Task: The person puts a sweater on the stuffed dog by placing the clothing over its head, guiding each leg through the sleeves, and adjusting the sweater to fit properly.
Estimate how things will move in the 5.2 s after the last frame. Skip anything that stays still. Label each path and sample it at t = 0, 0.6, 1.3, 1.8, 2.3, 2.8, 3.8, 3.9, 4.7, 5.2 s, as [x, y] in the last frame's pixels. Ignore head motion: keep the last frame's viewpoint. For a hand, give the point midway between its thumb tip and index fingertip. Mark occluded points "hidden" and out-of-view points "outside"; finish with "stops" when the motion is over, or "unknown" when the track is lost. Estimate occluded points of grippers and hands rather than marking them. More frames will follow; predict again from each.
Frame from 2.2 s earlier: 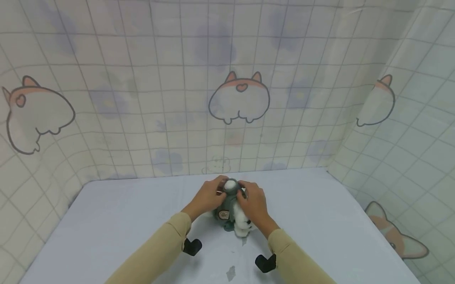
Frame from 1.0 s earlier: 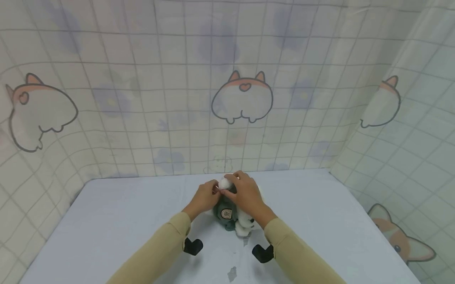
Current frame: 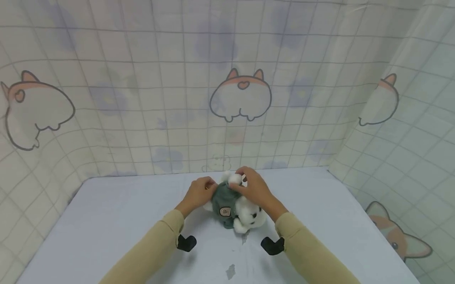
white stuffed dog: [237, 206] [235, 209] [229, 200] [229, 205] [228, 210] stops
small green sweater with badge: [225, 204] [222, 207] [226, 187] [233, 195] [236, 206] [234, 205] [238, 208] [240, 208] [240, 205] [239, 210]
left hand: [216, 185] [209, 191] [206, 185] [214, 190] [222, 192] [220, 190] [232, 195] [233, 196] [232, 191] [234, 185]
right hand: [232, 179] [224, 184] [241, 176] [246, 196] [248, 199] [247, 187] [245, 196] [244, 197] [239, 188] [241, 199]

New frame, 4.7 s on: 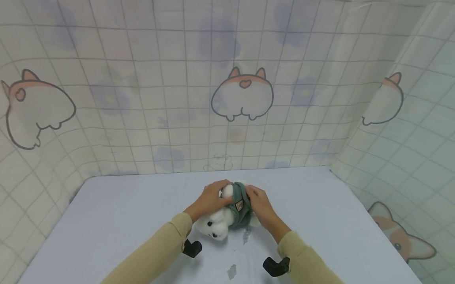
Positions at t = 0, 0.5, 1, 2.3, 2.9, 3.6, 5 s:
small green sweater with badge: [241, 205] [240, 209] [242, 210] [240, 211] [240, 209] [237, 208] [221, 207]
left hand: [233, 191] [235, 185] [230, 184] [242, 187] [237, 185] [221, 193] [213, 189]
right hand: [241, 187] [242, 199] [246, 184] [240, 189] [245, 185] [241, 209] [231, 195]

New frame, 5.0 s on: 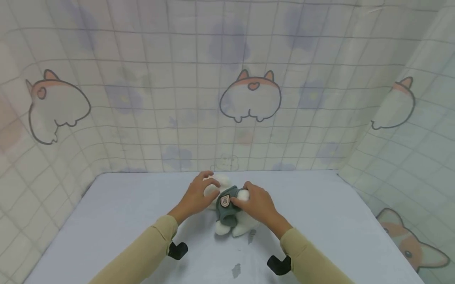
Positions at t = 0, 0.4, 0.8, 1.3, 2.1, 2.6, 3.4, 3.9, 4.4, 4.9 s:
white stuffed dog: [230, 209] [234, 209] [243, 208] [246, 209] stops
small green sweater with badge: [227, 207] [230, 205] [240, 199] [244, 200] [249, 201] stops
left hand: [219, 188] [224, 189] [232, 189] [236, 201] [239, 209] [240, 203] stops
right hand: [237, 195] [240, 196] [251, 195] [253, 192] [258, 193] stops

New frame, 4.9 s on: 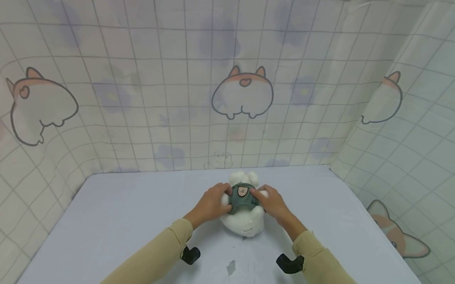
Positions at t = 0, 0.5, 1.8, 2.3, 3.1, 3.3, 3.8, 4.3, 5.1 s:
white stuffed dog: [243, 205] [244, 204] [244, 197] [236, 182] [224, 190] [222, 193] [222, 195] [219, 186] [225, 182]
small green sweater with badge: [243, 197] [243, 195] [244, 191] [237, 194] [229, 200] [228, 204] [228, 204] [222, 193] [224, 188]
left hand: [230, 199] [230, 197] [232, 187] [230, 184] [211, 187] [209, 188] [207, 191] [205, 191] [210, 178]
right hand: [252, 190] [251, 193] [253, 191] [245, 186] [237, 190] [237, 188] [232, 190] [235, 197] [225, 205]

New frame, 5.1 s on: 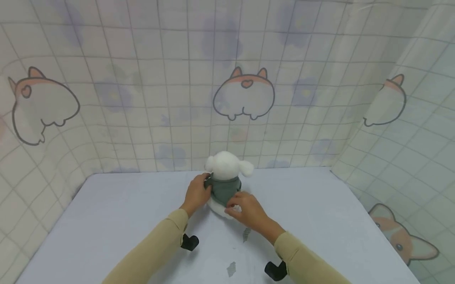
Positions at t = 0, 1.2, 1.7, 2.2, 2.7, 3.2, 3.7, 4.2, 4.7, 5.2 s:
left hand: [211, 179] [208, 201] [211, 201] [217, 207] [214, 215] [215, 194] [219, 191] [218, 186] [218, 186] [215, 183]
right hand: [226, 207] [239, 201] [236, 203] [230, 206] [231, 215] [230, 194] [230, 188] [228, 194] [238, 192] [240, 192]

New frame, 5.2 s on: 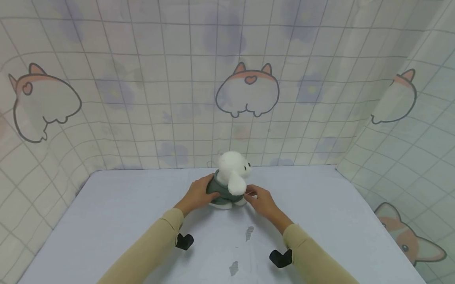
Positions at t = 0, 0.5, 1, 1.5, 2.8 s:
white stuffed dog: [229, 181] [226, 181] [221, 181] [221, 178] [217, 176]
small green sweater with badge: [222, 192] [216, 188] [212, 190] [218, 191] [219, 189]
left hand: [218, 181] [208, 179] [211, 183] [210, 180] [203, 177]
right hand: [243, 190] [232, 199] [222, 203] [241, 183] [233, 183]

